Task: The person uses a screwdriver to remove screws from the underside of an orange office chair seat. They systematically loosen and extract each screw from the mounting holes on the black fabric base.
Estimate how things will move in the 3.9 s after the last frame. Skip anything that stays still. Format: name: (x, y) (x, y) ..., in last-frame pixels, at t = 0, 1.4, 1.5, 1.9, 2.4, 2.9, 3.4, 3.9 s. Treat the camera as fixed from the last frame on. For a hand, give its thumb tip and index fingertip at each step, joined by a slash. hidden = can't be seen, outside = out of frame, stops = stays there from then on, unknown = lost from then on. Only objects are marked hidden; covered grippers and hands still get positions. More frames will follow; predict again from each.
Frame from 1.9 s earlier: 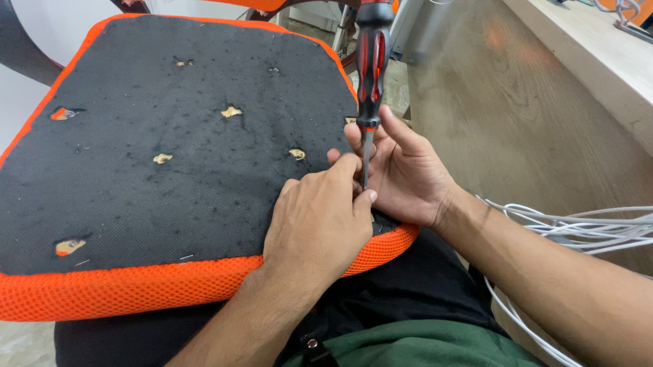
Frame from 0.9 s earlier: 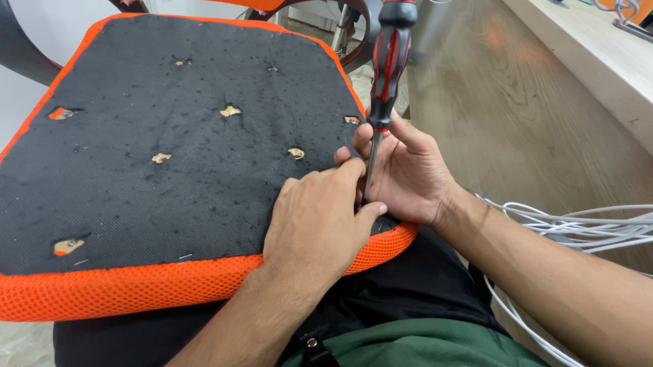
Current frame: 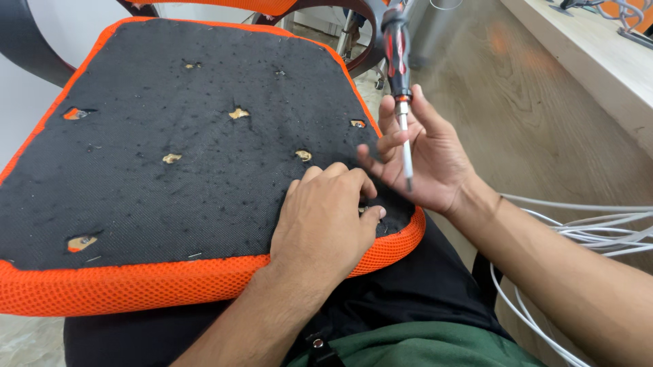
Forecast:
red and black screwdriver: (399, 80) (318, 155) stops
left hand: (380, 214)/(371, 196) (374, 216)/(380, 212) (380, 216)/(379, 204) (376, 216)/(373, 206) (372, 217)/(376, 202) (374, 217)/(382, 196) (385, 220)/(388, 197) (370, 218)/(385, 218)
right hand: (422, 90)/(399, 103) (360, 164)/(349, 142) (359, 163)/(349, 144) (356, 162)/(348, 148) (355, 158)/(347, 147) (356, 155)/(348, 146) stops

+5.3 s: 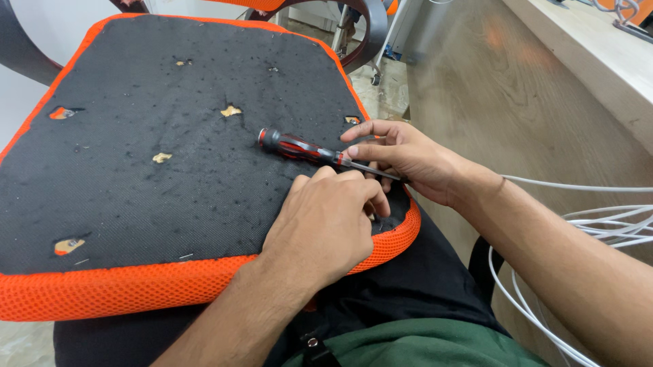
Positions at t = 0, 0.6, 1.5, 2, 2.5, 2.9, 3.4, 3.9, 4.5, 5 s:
red and black screwdriver: (313, 153) (315, 152) (315, 154) (314, 153) (315, 153) (313, 153) (305, 136) (299, 123) (278, 119) (280, 116)
left hand: (365, 214)/(374, 216) (374, 214)/(376, 194) (375, 212)/(379, 208) (370, 211)/(369, 204) (365, 215)/(376, 216) (335, 153)/(330, 145) (332, 138)/(319, 138) (278, 116)/(265, 108) (292, 108)/(306, 110) (293, 107)/(307, 110)
right hand: (354, 150)/(344, 143) (354, 151)/(346, 143) (353, 151)/(345, 144) (353, 151)/(345, 145) (354, 164)/(345, 143) (362, 162)/(350, 140) (372, 140)/(360, 121) (351, 161)/(337, 134) (348, 163)/(333, 144) (356, 202)/(333, 173)

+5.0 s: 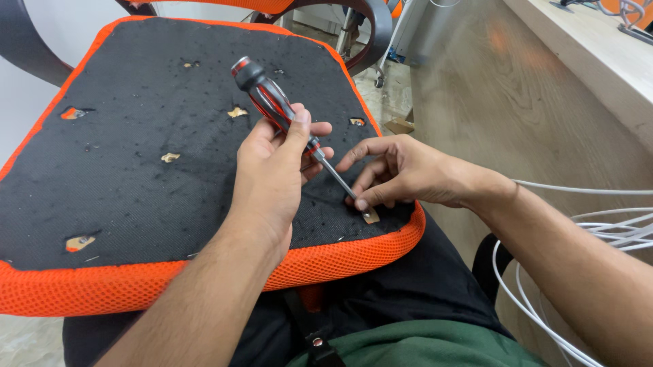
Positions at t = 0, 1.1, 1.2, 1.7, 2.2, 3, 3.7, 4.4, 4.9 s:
red and black screwdriver: (286, 118) (292, 117) (291, 117) (296, 115) (291, 117) (292, 114) (321, 108) (342, 102) (347, 107)
left hand: (299, 110)/(312, 112) (308, 113)/(312, 112) (304, 113)/(310, 110) (311, 114)/(295, 116) (309, 116)/(293, 114) (308, 115)/(295, 113) (342, 123)/(323, 105) (352, 128)/(350, 125) (358, 133)/(362, 128)
right hand: (361, 203)/(338, 175) (366, 205)/(339, 173) (364, 202)/(341, 172) (365, 195)/(343, 172) (364, 191)/(343, 168) (370, 209)/(341, 175) (369, 211)/(341, 179) (366, 216)/(345, 191) (366, 218)/(354, 195)

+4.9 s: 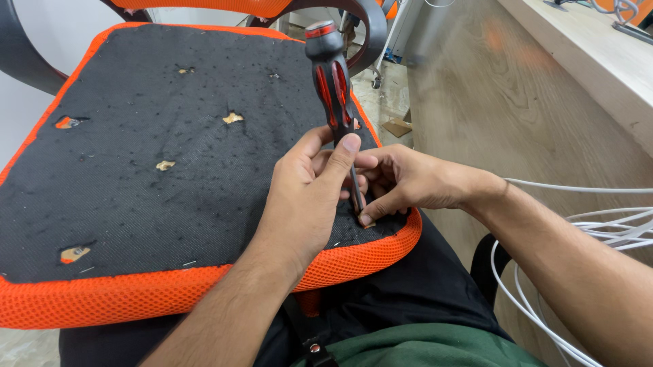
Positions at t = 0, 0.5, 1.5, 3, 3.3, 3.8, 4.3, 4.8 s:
red and black screwdriver: (340, 112) (338, 113) (349, 111) (355, 114) (358, 113) (352, 115) (358, 112) (370, 115)
left hand: (351, 137)/(356, 132) (352, 135)/(353, 135) (351, 135)/(347, 132) (361, 143)/(378, 145) (358, 143)/(352, 131) (362, 145)/(345, 134) (356, 140)/(356, 130) (363, 142)/(368, 132)
right hand: (361, 222)/(349, 199) (363, 217)/(351, 197) (361, 221)/(349, 198) (366, 214)/(346, 191) (362, 217)/(347, 196) (361, 219)/(353, 204) (360, 218)/(353, 195) (364, 221)/(362, 198)

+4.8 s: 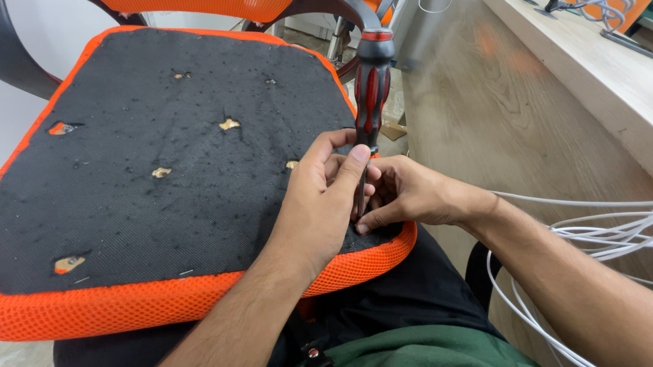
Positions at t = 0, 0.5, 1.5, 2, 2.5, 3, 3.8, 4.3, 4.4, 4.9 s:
red and black screwdriver: (368, 122) (355, 122) (345, 121) (349, 122) (353, 122) (346, 121) (350, 118) (350, 118) (346, 117) (359, 118)
left hand: (362, 149)/(366, 138) (361, 146)/(366, 137) (346, 140)/(356, 138) (352, 142)/(358, 127) (353, 140)/(361, 134) (348, 135)/(360, 138) (354, 139)/(357, 139) (354, 139)/(358, 139) (348, 138)/(356, 139) (352, 137)/(370, 142)
right hand: (361, 227)/(360, 204) (357, 226)/(369, 198) (355, 233)/(350, 204) (349, 231)/(355, 203) (352, 231)/(368, 200) (352, 231)/(367, 197) (349, 229)/(360, 202) (349, 230)/(374, 201) (348, 230)/(372, 200) (351, 226)/(375, 193)

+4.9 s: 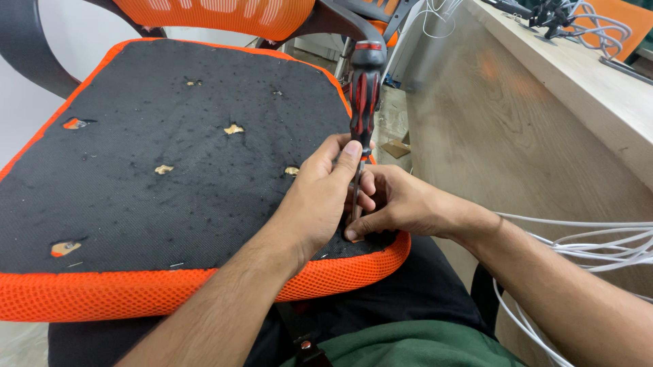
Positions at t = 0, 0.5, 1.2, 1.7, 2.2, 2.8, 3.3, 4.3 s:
red and black screwdriver: (361, 126) (363, 127) (346, 127) (349, 128) (361, 127) (356, 128) (350, 129) (355, 130)
left hand: (353, 145)/(372, 149) (349, 142)/(378, 151) (347, 139)/(367, 143) (342, 142)/(353, 147) (355, 141)/(371, 150) (360, 141)/(362, 148) (362, 147)/(357, 150) (347, 149)/(372, 154)
right hand: (352, 230)/(376, 199) (352, 231)/(373, 198) (350, 234)/(346, 202) (349, 234)/(344, 199) (351, 233)/(378, 203) (352, 229)/(362, 207) (351, 231)/(355, 209) (372, 196)/(353, 159)

